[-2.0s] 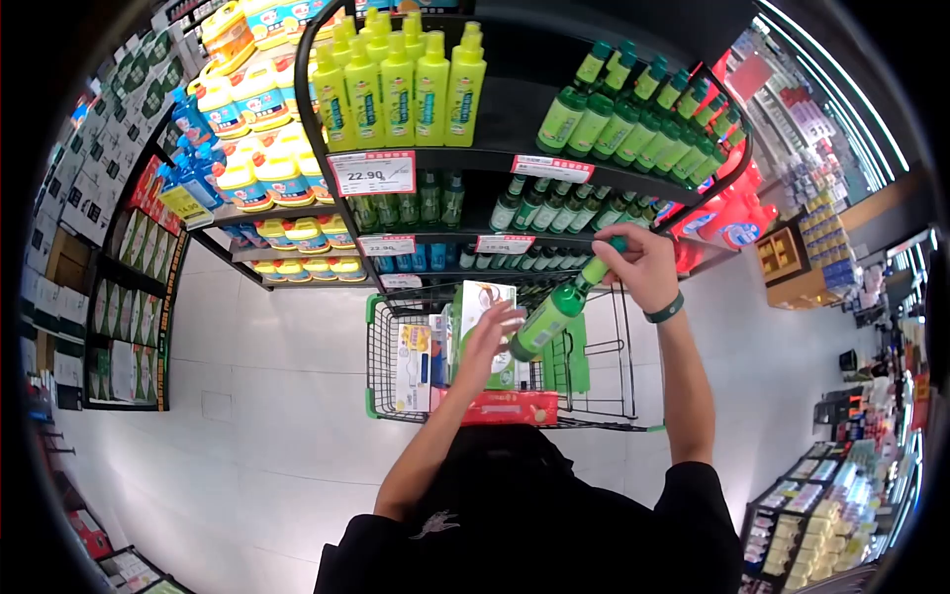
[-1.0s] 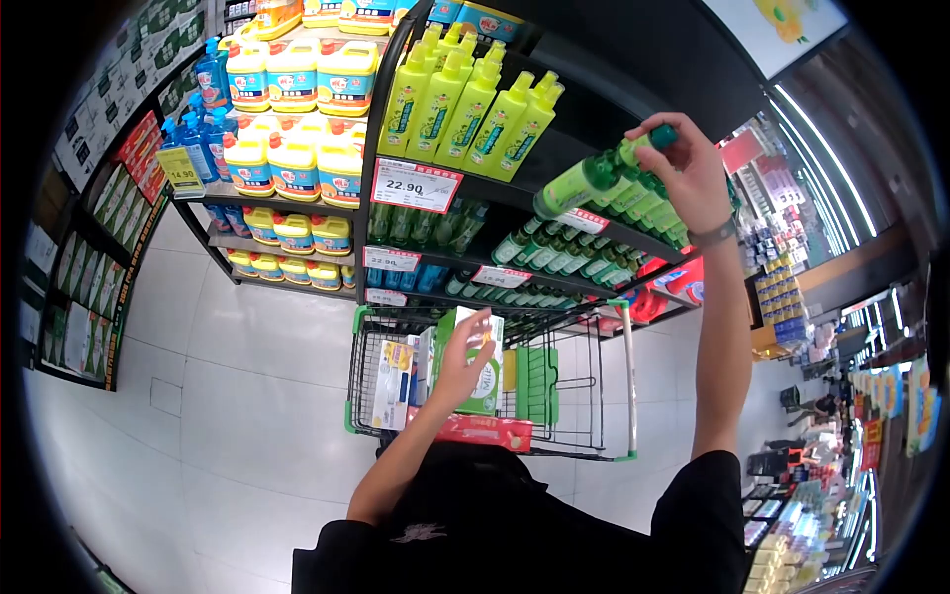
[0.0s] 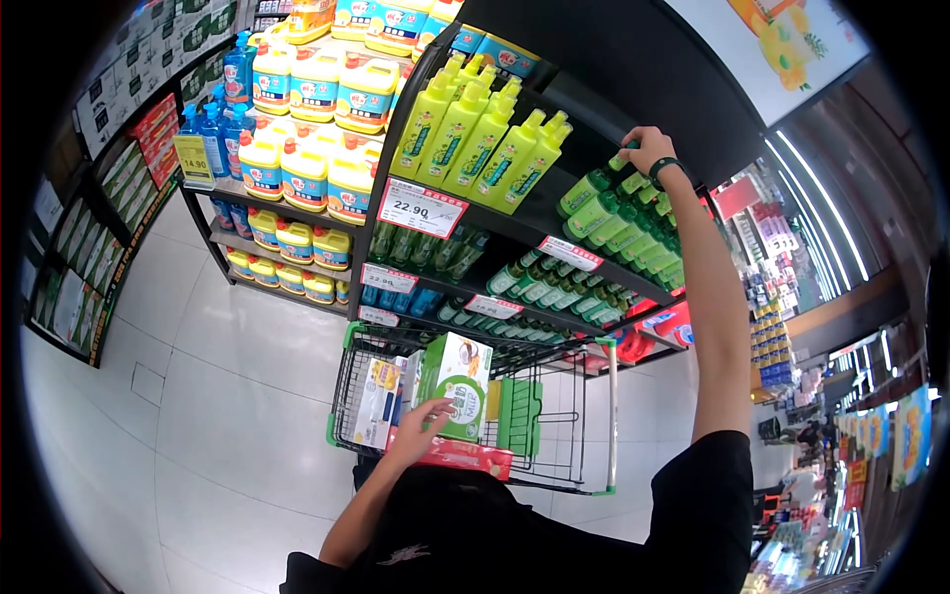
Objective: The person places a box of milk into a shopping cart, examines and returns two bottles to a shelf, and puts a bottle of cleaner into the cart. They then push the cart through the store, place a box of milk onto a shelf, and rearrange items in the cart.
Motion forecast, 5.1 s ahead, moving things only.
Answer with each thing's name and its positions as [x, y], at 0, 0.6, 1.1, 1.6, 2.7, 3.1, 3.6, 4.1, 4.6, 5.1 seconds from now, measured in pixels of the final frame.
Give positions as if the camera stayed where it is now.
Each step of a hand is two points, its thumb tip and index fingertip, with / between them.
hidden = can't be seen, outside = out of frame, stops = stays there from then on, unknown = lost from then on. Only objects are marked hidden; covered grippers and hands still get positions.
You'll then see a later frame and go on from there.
wire shopping cart with green trim: [475, 404] [475, 404] [475, 404] [475, 404] [489, 412] [477, 423] [438, 455] [375, 473] [309, 500] [243, 554]
left hand: [447, 418]/[451, 403] [450, 421]/[454, 405] [454, 426]/[459, 411] [457, 442]/[450, 416] [441, 464]/[437, 428] [438, 487]/[429, 453] [419, 525]/[401, 506] [407, 570]/[397, 562] [429, 564]/[414, 556] outside
right hand: [621, 154]/[625, 144] [634, 156]/[632, 153] [665, 148]/[670, 144] [701, 366]/[701, 364] [594, 419]/[602, 418] [588, 420]/[599, 414] [566, 425]/[580, 413] [520, 461]/[540, 440] [445, 519]/[449, 488] [379, 566]/[371, 554]

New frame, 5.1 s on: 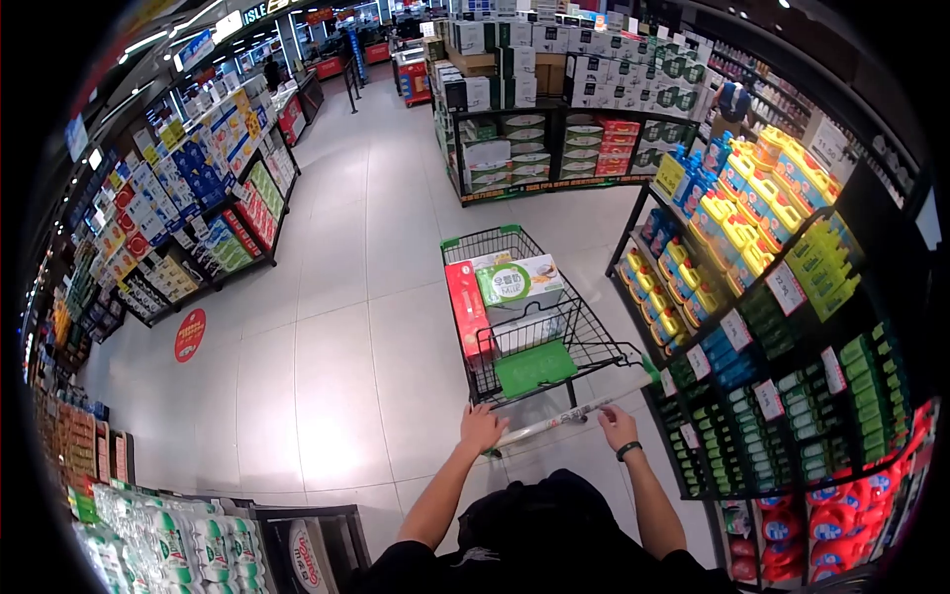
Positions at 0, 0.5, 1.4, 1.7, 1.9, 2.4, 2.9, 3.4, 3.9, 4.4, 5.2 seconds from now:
wire shopping cart with green trim: [522, 324] [467, 286] [418, 216] [409, 195] [402, 184] [397, 163] [393, 140] [388, 124] [383, 112] [383, 104] [385, 90]
left hand: [507, 421]/[496, 421] [441, 375]/[432, 376] [381, 286]/[382, 291] [372, 255]/[373, 260] [370, 237]/[371, 243] [368, 202]/[368, 209] [367, 173]/[366, 179] [364, 151]/[363, 156] [357, 135]/[357, 139] [360, 124]/[360, 127] [360, 108]/[360, 111]
right hand: [599, 417]/[602, 409] [539, 355]/[539, 340] [463, 257]/[467, 257] [448, 229]/[453, 231] [446, 212]/[451, 213] [436, 182]/[439, 185] [425, 154]/[428, 156] [414, 133]/[417, 136] [402, 121]/[405, 124] [400, 110]/[403, 112] [393, 98]/[398, 100]

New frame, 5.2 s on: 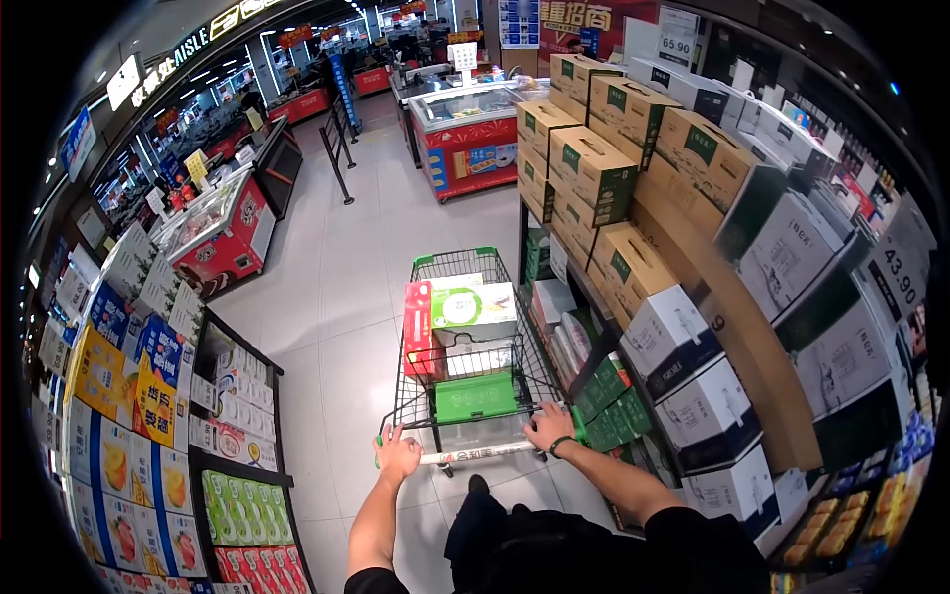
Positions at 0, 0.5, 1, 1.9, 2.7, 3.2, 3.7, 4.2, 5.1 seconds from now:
wire shopping cart with green trim: [469, 347] [457, 302] [453, 266] [464, 219] [499, 197] [529, 187] [558, 184] [585, 181] [626, 185]
left hand: [416, 447]/[415, 446] [386, 367]/[385, 367] [377, 301]/[377, 303] [382, 218]/[382, 221] [425, 171]/[426, 175] [461, 157]/[461, 160] [497, 149]/[498, 152] [532, 145]/[532, 149] [582, 149]/[581, 151]
right hand: [526, 429]/[535, 425] [486, 363]/[493, 364] [459, 311]/[468, 315] [437, 238]/[440, 241] [453, 193]/[456, 198] [484, 175]/[485, 179] [523, 167]/[525, 171] [559, 166]/[561, 169] [610, 167]/[609, 169]

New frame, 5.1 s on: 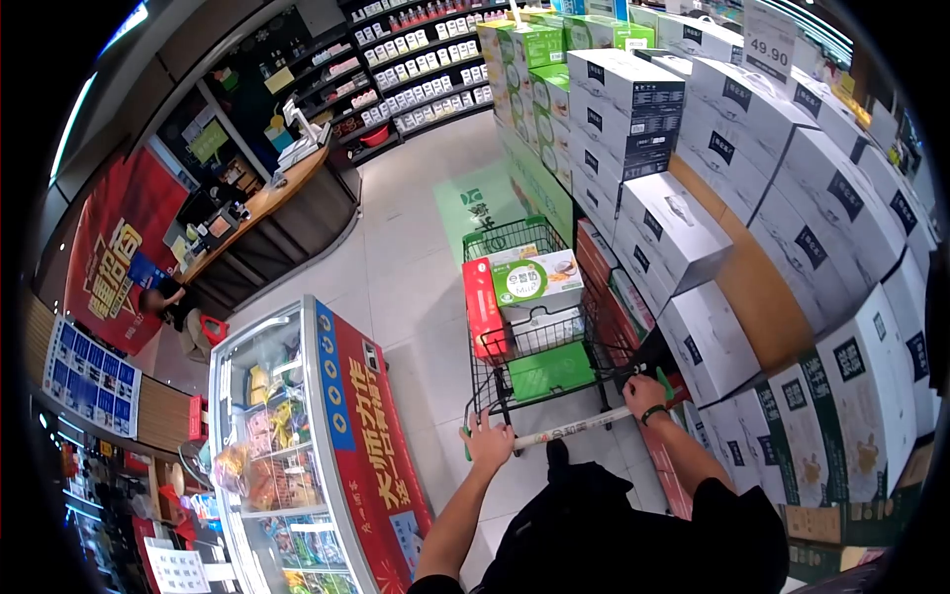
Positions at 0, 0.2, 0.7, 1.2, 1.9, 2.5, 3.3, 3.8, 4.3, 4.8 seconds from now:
wire shopping cart with green trim: [537, 324] [533, 301] [535, 265] [531, 262] [530, 249] stops
green and white milk box: [536, 282] [536, 282] [536, 282] [536, 282] [536, 282] [539, 211] [518, 184] [503, 102] [526, 71] [531, 72]
left hand: [509, 431]/[503, 430] [509, 397]/[502, 397] [514, 350]/[510, 342] [448, 299]/[456, 300] [501, 234]/[503, 212] [521, 236]/[538, 206] [487, 179]/[513, 164] [466, 106]/[472, 93] [489, 74]/[486, 71] [494, 75]/[493, 70]
right hand: [628, 385]/[632, 387] [607, 361]/[610, 360] [559, 332]/[565, 336] [560, 316]/[567, 322] [576, 317]/[581, 313] [579, 311]/[584, 309] [518, 217]/[521, 210] [512, 127]/[512, 115] [532, 85]/[529, 74] [537, 85]/[535, 75]

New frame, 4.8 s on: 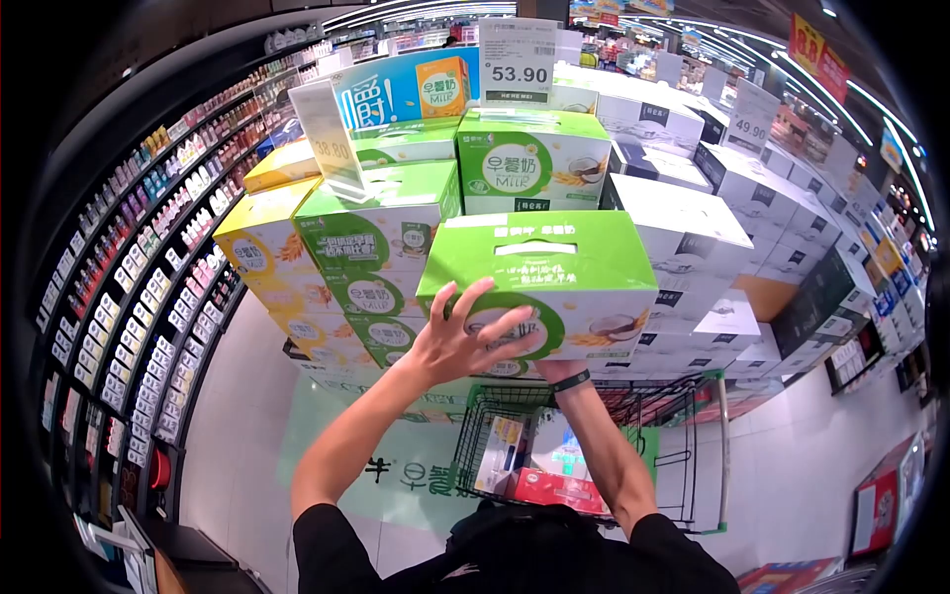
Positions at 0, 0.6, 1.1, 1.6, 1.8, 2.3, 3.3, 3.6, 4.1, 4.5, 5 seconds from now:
wire shopping cart with green trim: [586, 448] [586, 448] [586, 448] [586, 448] [586, 448] [587, 462] [611, 497] [614, 531] [614, 566] [632, 575] [678, 568]
green and white milk box: [537, 285] [536, 271] [535, 244] [534, 218] [536, 226] [544, 234] stops
left hand: [503, 338]/[539, 334] [506, 325]/[542, 321] [496, 295]/[535, 285] [503, 270]/[533, 250] [512, 270]/[533, 253] [536, 402]/[538, 380] [575, 520]/[579, 497] [583, 525]/[592, 508] [578, 541]/[590, 530] [565, 536]/[574, 528] [580, 541]/[588, 534]
right hand: [574, 303]/[544, 286] [568, 294]/[542, 278] [554, 311]/[543, 314] [633, 370]/[623, 375] [722, 377]/[714, 377] [716, 474]/[730, 467] [726, 570]/[739, 560] outside outside outside outside

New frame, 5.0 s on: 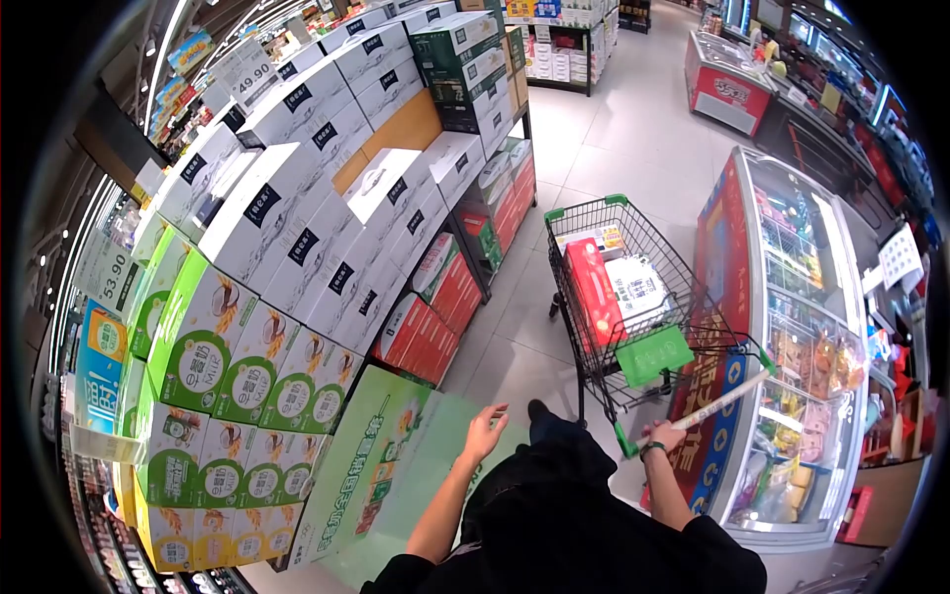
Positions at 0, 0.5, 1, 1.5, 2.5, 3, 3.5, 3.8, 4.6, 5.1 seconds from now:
wire shopping cart with green trim: [635, 312] [648, 246] [654, 200] [649, 168] [625, 109] [610, 93] [597, 80] [586, 75] [561, 61] [548, 64]
left hand: [507, 417]/[506, 405] [615, 316]/[614, 303] [600, 250]/[590, 255] [609, 203]/[597, 209] [625, 141]/[609, 138] unknown
right hand: [664, 421]/[670, 424] [632, 349]/[625, 352] [697, 267]/[700, 266] [697, 218]/[700, 221] [693, 15]/outside unknown

